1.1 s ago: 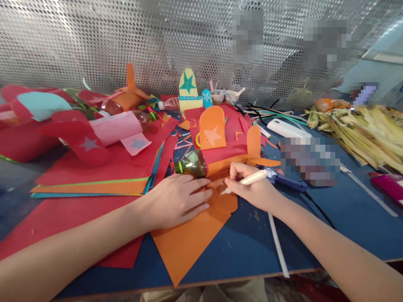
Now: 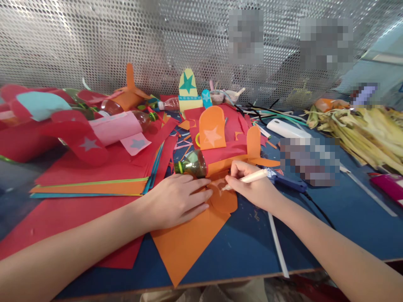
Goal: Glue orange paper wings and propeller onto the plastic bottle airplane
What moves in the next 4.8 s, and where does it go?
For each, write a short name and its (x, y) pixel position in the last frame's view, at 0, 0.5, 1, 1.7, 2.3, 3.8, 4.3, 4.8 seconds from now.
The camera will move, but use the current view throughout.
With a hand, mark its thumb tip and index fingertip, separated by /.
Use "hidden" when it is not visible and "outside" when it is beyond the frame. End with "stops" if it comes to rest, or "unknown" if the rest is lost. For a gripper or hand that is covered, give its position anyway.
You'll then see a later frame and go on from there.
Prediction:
right hand: (225, 178)/(238, 182) (225, 178)/(238, 181) (227, 177)/(239, 181) (227, 179)/(240, 182) (227, 180)/(239, 184) (226, 169)/(237, 179) (227, 168)/(239, 180) (227, 177)/(241, 178)

